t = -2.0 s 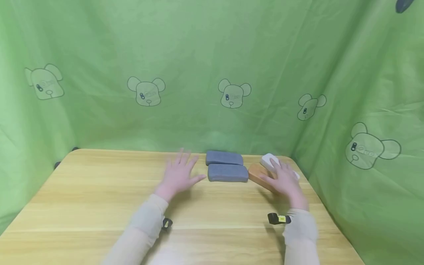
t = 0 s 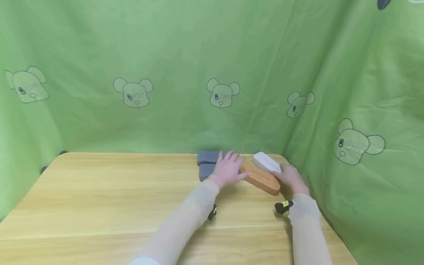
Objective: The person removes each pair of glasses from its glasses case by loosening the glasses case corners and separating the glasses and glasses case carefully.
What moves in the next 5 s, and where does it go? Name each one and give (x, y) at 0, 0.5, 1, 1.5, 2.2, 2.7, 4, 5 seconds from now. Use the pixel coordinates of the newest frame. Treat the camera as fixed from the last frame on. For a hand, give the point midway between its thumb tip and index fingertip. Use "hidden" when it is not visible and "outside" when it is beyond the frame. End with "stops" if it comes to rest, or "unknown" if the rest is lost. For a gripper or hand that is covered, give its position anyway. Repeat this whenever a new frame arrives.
white glasses case: (270, 166) (270, 165) (275, 165) (282, 165) (277, 168) (272, 171) (264, 188) (260, 205)
right hand: (283, 168) (283, 169) (289, 168) (298, 168) (295, 169) (290, 173) (283, 188) (276, 201)

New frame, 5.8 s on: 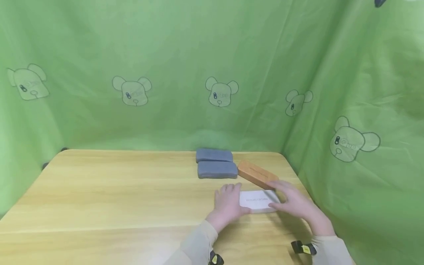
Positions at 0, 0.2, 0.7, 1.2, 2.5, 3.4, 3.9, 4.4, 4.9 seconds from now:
right hand: (277, 192) (275, 193) (263, 199) (263, 200) (266, 190) (266, 180) (270, 183) (276, 188) (269, 195)

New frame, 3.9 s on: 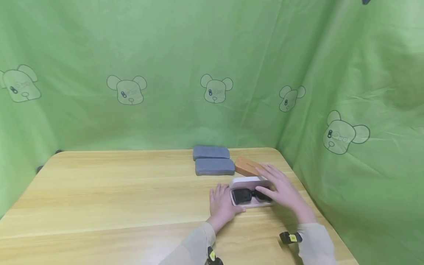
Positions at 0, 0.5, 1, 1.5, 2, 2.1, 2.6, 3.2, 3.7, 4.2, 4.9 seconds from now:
black sunglasses: (253, 195) (253, 195) (253, 195) (252, 195) (252, 195) (252, 195) (253, 195) (253, 194) (257, 193) (262, 197) (258, 209)
right hand: (266, 177) (272, 183) (265, 189) (261, 192) (263, 192) (264, 193) (265, 193) (266, 193) (268, 191) (274, 196) (271, 208)

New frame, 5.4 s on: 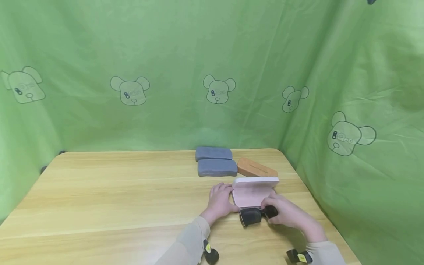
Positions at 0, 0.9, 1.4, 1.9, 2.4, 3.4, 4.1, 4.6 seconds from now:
right hand: (275, 214) (273, 216) (273, 216) (274, 216) (275, 206) (270, 180) stops

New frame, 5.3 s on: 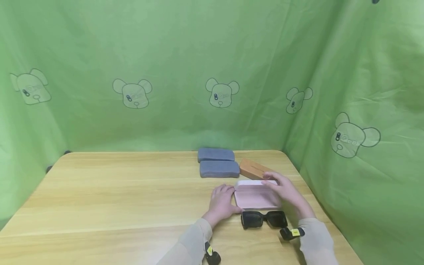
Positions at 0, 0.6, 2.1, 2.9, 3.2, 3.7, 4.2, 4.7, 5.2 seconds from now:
right hand: (272, 178) (272, 183) (271, 186) (272, 187) (271, 188) (271, 189) stops

